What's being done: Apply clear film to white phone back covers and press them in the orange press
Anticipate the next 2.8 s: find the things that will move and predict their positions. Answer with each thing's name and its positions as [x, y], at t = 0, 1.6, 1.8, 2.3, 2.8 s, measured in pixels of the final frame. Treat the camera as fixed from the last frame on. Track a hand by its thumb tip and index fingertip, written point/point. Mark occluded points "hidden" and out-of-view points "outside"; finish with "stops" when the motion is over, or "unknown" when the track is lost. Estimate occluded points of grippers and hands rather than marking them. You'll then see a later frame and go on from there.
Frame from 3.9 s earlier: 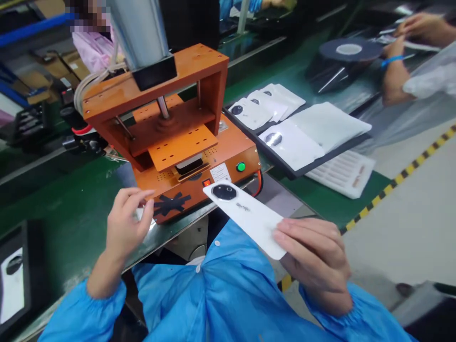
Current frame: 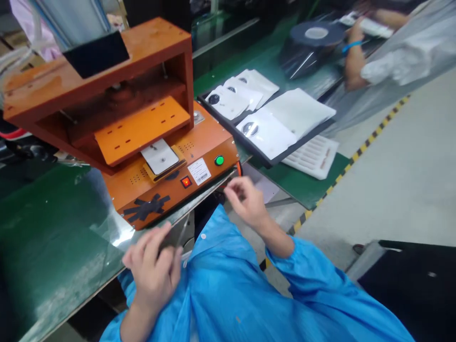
white phone back cover: hidden outside outside outside [71, 272]
left hand: [177, 245]/[175, 253] [83, 281]/[91, 275] [1, 323]/[9, 315] outside [75, 279]/[55, 274]

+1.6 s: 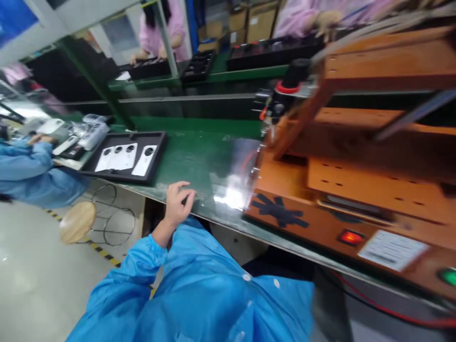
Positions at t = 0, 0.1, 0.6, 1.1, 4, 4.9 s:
white phone back cover: [145, 161] [145, 161] [138, 154] [182, 178] [181, 183] [181, 183]
clear film sheet: hidden hidden hidden hidden [244, 190] [193, 203]
left hand: [184, 189]/[186, 190] [150, 167]/[151, 167] [135, 153]/[126, 157] [178, 183]/[172, 169] unknown

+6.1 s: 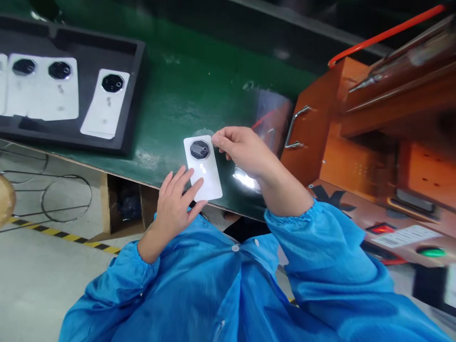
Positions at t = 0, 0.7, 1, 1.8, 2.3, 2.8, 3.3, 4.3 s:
white phone back cover: [203, 168] [203, 168] [203, 168] [203, 168] [203, 168] [203, 168] [203, 168] outside
left hand: [207, 202]/[205, 182] [208, 202]/[205, 180] [208, 202]/[204, 180] [208, 201]/[204, 181] [209, 202]/[204, 181] [208, 202]/[205, 180] [208, 201]/[204, 180] [376, 177]/[358, 163]
right hand: [207, 136]/[218, 149] [206, 144]/[213, 155] [206, 144]/[212, 154] [207, 144]/[210, 152] [204, 146]/[209, 152] unknown

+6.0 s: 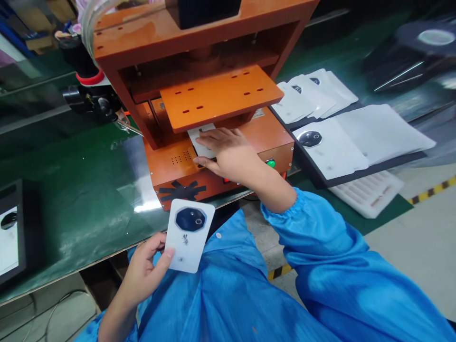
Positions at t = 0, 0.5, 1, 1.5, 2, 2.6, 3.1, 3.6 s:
white phone back cover: [188, 236] [188, 239] [195, 230] [202, 214] [201, 212] [200, 212] [199, 219] [224, 223]
white phone back cover: [202, 141] [206, 147] [206, 144] [214, 162] stops
left hand: [173, 246]/[176, 249] [180, 248]/[179, 241] [191, 237]/[191, 232] [190, 221]/[189, 226] [190, 221]/[187, 227] [190, 220]/[188, 226] [191, 224]/[188, 233] [219, 213]/[217, 213]
right hand: [195, 156]/[193, 139] [182, 132]/[185, 128] [181, 131]/[191, 118] [267, 184]/[273, 167] [263, 180]/[266, 163] [262, 179]/[266, 162] [269, 181]/[275, 163] [238, 237]/[234, 247]

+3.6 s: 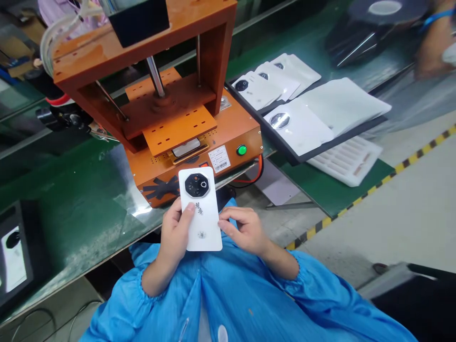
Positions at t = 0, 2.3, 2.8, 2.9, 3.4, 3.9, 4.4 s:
white phone back cover: [14, 258] [14, 258] [14, 258] [18, 265] [61, 250] [94, 237] [99, 240]
clear film sheet: hidden hidden hidden hidden hidden [134, 207] [118, 223]
left hand: [195, 201]/[198, 202] [138, 220]/[144, 222] [29, 255]/[17, 268] [22, 250]/[13, 268] [40, 252]/[23, 252] [109, 227]/[108, 224] [112, 226]/[115, 231]

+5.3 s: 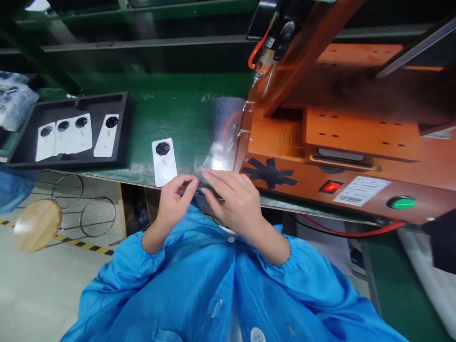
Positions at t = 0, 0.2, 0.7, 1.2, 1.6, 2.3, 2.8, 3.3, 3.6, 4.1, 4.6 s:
clear film sheet: [200, 177] [199, 185] [196, 204] [191, 185] [168, 187] [161, 174] [169, 154] stops
left hand: [198, 180]/[199, 181] [196, 192]/[203, 191] [118, 206]/[125, 206] [149, 205]/[151, 204] [167, 192]/[171, 183] [155, 174]/[158, 179] [169, 182]/[164, 168] stops
right hand: [207, 189]/[202, 178] [202, 190]/[197, 187] [196, 200]/[199, 203] [194, 189]/[192, 192] [174, 196]/[165, 182] [161, 174]/[172, 179] [173, 138]/[177, 145] [169, 142]/[176, 147] stops

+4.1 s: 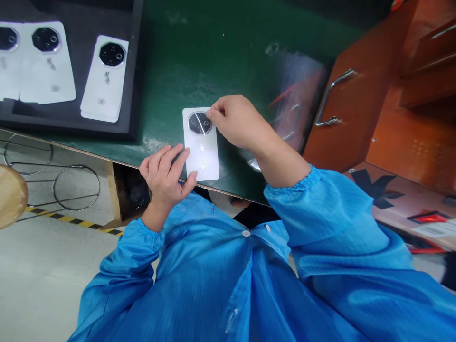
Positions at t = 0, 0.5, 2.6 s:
white phone back cover: [201, 143] [201, 143] outside
left hand: [196, 172]/[189, 150] [195, 172]/[189, 150] outside
right hand: [202, 113]/[211, 118] [206, 113]/[210, 121] outside

